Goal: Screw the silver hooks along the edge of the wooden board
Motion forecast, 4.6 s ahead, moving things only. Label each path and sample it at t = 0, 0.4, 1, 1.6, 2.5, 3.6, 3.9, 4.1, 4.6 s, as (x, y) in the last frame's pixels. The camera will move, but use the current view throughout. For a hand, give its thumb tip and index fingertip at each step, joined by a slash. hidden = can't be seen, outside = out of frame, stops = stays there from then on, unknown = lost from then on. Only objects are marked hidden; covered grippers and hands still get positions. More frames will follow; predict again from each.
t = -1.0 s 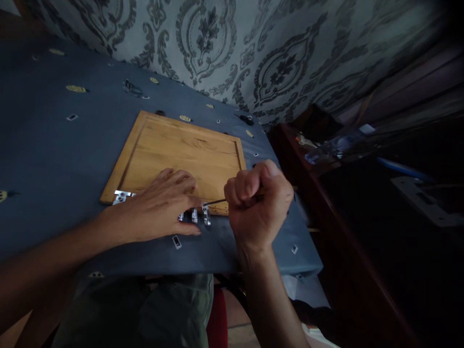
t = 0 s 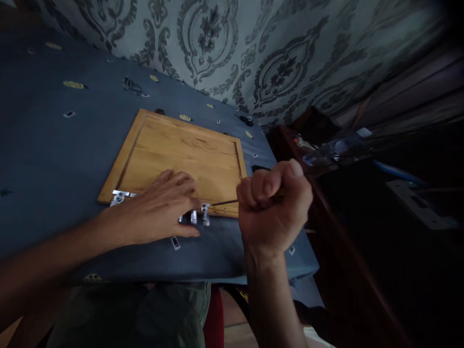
yellow-handled screwdriver: (251, 197) (244, 198) (241, 191) (232, 188) (233, 187) (232, 190) (255, 192) (250, 199) (243, 197)
right hand: (278, 151)/(275, 200) (263, 153)/(262, 201) (263, 152)/(235, 197) (270, 127)/(252, 189) (257, 151)/(235, 178) (238, 149)/(247, 191) (275, 150)/(277, 200) (273, 158)/(272, 207) (258, 159)/(259, 200)

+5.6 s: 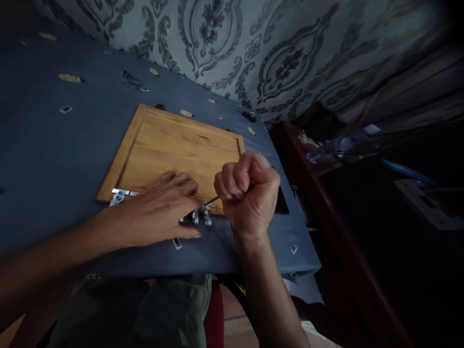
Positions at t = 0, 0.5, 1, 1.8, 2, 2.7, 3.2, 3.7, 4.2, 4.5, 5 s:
yellow-handled screwdriver: (231, 190) (234, 193) (266, 196) (252, 199) (252, 198) (235, 192) (234, 193) (240, 198) (277, 227) (281, 251) (281, 274)
left hand: (198, 230)/(196, 217) (193, 231)/(193, 217) (194, 231)/(197, 214) (195, 232)/(197, 214) (194, 232)/(199, 212) (194, 232)/(196, 215) (195, 232)/(195, 215) (195, 231)/(197, 215) (194, 231)/(196, 213) (197, 211)/(196, 196) (103, 323)/(122, 308)
right hand: (248, 143)/(248, 192) (250, 159)/(249, 196) (290, 167)/(288, 205) (271, 166)/(263, 205) (266, 166)/(260, 204) (245, 157)/(252, 198) (246, 159)/(254, 196) (261, 159)/(259, 204) (314, 205)/(295, 245) (321, 232)/(303, 266) (319, 260)/(293, 287)

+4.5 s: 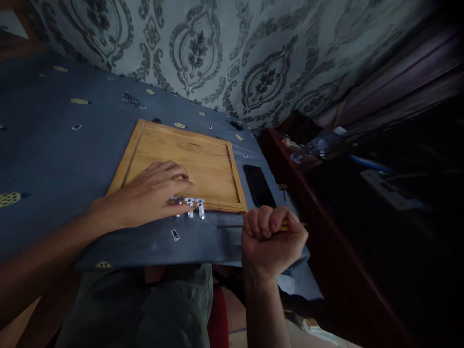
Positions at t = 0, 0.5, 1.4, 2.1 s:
yellow-handled screwdriver: (260, 227) (259, 245) (240, 257) (248, 255)
left hand: (192, 204)/(191, 193) (112, 309)/(129, 295) (85, 333)/(107, 310) (72, 304)/(107, 279)
right hand: (285, 207)/(277, 238) (285, 229)/(270, 255) (261, 253)/(238, 272) (268, 241)/(256, 268)

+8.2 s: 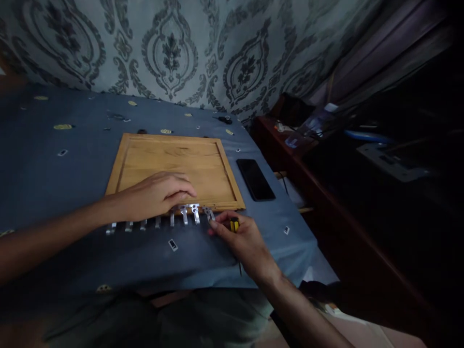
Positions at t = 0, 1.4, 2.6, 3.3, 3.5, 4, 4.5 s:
yellow-handled screwdriver: (235, 230) (226, 226) (227, 226) (227, 226) (227, 227) (227, 236) (225, 235)
left hand: (187, 194)/(194, 202) (190, 201)/(196, 216) (185, 198)/(196, 214) (191, 200)/(203, 213) (193, 202)/(202, 214) (192, 195)/(203, 210) (187, 202)/(199, 213)

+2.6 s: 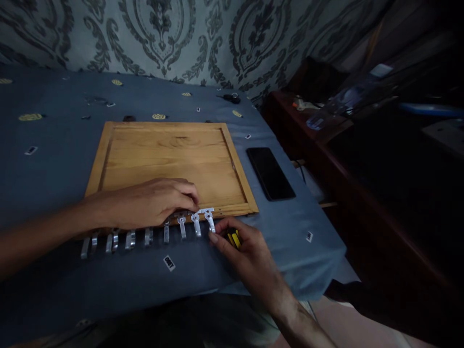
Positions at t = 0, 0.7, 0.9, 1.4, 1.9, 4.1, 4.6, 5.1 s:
yellow-handled screwdriver: (235, 240) (235, 240) (235, 241) (235, 255) (232, 253) hidden hidden (243, 210)
left hand: (181, 204)/(196, 222) (188, 206)/(204, 222) (190, 208)/(203, 222) (189, 201)/(204, 217) (183, 208)/(199, 221) (196, 224)/(200, 224) (193, 217)/(200, 222) (199, 209)/(200, 225)

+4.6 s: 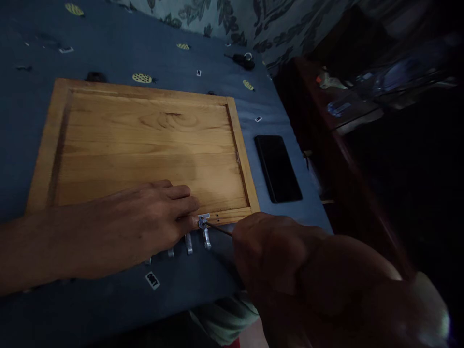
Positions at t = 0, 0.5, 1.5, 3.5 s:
yellow-handled screwdriver: hidden (253, 239) (266, 236) (283, 269)
left hand: (182, 229)/(191, 233) (191, 226)/(191, 239) (188, 230)/(188, 237) (180, 234)/(184, 242)

